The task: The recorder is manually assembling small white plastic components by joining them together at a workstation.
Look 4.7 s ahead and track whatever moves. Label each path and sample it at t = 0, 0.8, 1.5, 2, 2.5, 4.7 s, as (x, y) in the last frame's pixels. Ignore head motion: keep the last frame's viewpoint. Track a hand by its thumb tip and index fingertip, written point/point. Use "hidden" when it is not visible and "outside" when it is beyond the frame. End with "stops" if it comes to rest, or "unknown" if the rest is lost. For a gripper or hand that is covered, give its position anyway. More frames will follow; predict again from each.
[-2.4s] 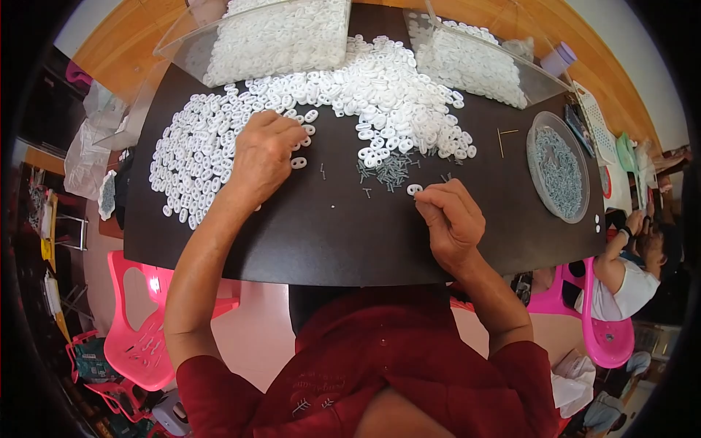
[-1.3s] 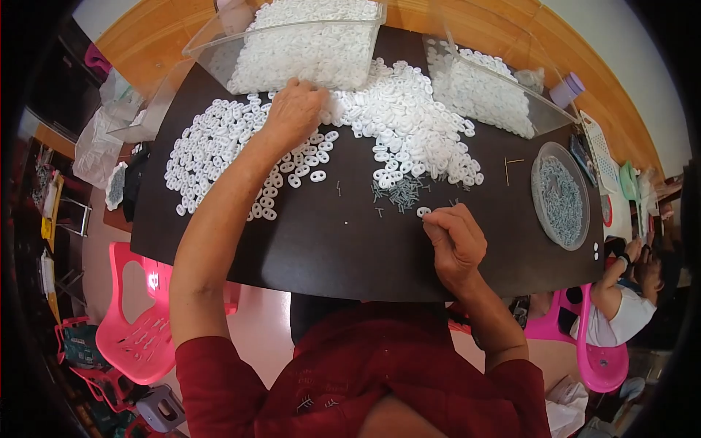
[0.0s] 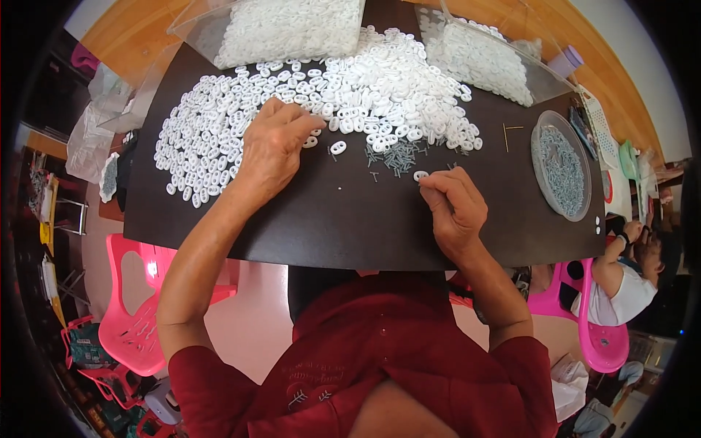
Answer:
left hand: (305, 131)/(322, 122) (285, 116)/(313, 106) (318, 92)/(324, 80) (289, 95)/(297, 83) (286, 89)/(303, 83) (321, 107)/(329, 98)

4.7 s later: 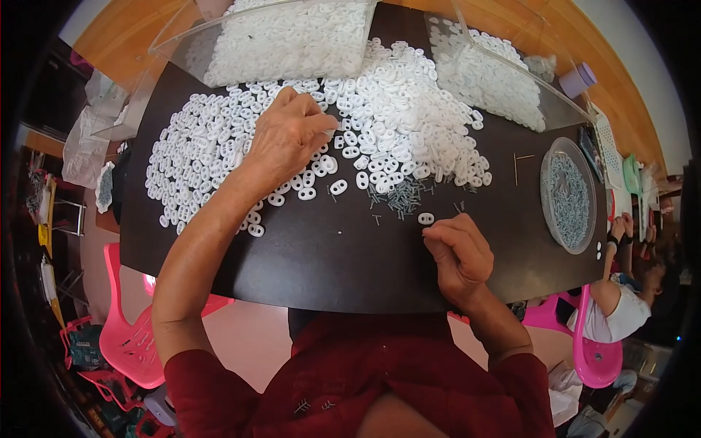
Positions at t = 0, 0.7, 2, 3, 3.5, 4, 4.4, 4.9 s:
loose bunch of white oval plastic pieces: (307, 115) (294, 114) (302, 110) (304, 112) (302, 105) (304, 98) (288, 102) (288, 102)
left hand: (322, 135)/(331, 126) (284, 125)/(288, 119) (323, 124)/(330, 123) (328, 163)/(330, 155) (325, 141)/(321, 136) (329, 147)/(326, 137) (335, 152)/(329, 148) (369, 251)/(368, 243)

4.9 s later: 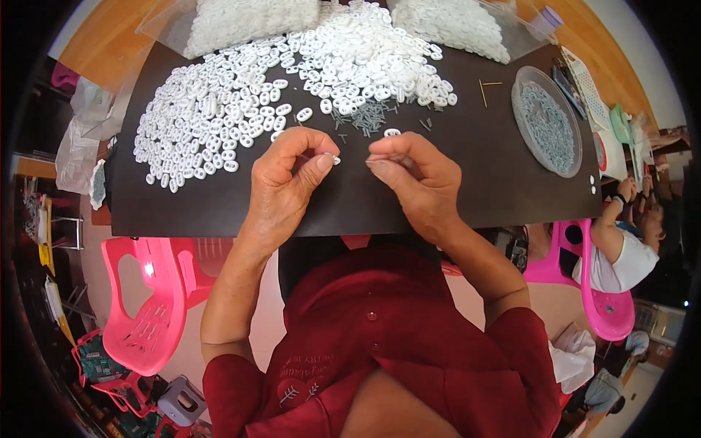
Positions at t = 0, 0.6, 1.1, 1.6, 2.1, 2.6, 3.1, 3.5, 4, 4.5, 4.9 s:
white oval two-hole plastic piece: (334, 159) (328, 179) (321, 180) (317, 181) (305, 177) (294, 176) (284, 173) (291, 174) (291, 175) (291, 174) (304, 172)
white oval two-hole plastic piece: (305, 114) (305, 114) (305, 114) (305, 114) (305, 114) (305, 114) (305, 114) (305, 114) (303, 114) (310, 135) (316, 161)
small grey pin: (369, 161) (338, 182) (330, 181) (323, 179) (315, 178) (303, 175) (292, 171) (299, 173) (299, 173) (299, 172) (312, 172)
left hand: (333, 160)/(333, 153) (326, 184)/(327, 170) (321, 183)/(318, 178) (318, 185)/(313, 183) (305, 182)/(305, 173) (293, 179)/(297, 171) (282, 174)/(287, 164) (288, 176)/(292, 165) (288, 176)/(292, 164) (287, 174)/(292, 165) (301, 174)/(307, 164)
right hand: (379, 166)/(374, 154) (350, 187)/(348, 167) (339, 184)/(337, 165) (330, 181)/(328, 166) (321, 181)/(318, 171) (321, 170)/(315, 162) (408, 124)/(403, 115) (370, 140)/(366, 132) (319, 117)/(311, 109) (323, 135)/(316, 126) (326, 164)/(320, 152)

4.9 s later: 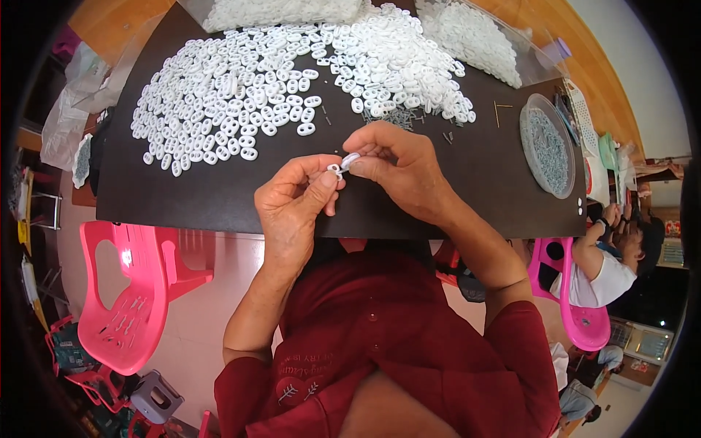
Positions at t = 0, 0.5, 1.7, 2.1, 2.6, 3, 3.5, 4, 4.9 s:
white oval two-hole plastic piece: (334, 170) (331, 174) (328, 175) (331, 174) (331, 172) (335, 175) (349, 178) (357, 181) (342, 189)
white oval two-hole plastic piece: (350, 160) (353, 167) (343, 170) (343, 167) (338, 172) (339, 171) (346, 170) (357, 172) (339, 178)
left hand: (331, 171)/(337, 161) (331, 177)/(332, 165) (328, 178)/(330, 170) (329, 177)/(331, 169) (331, 176)/(334, 165) (339, 177)/(337, 155) (341, 173)/(341, 153) (346, 173)/(349, 158) (322, 186)/(326, 167)
right hand: (354, 163)/(349, 151) (358, 165)/(351, 154) (353, 166)/(345, 156) (354, 165)/(347, 154) (351, 168)/(342, 157) (353, 171)/(346, 160) (356, 183)/(352, 161) (361, 185)/(363, 164) (338, 192)/(346, 164)

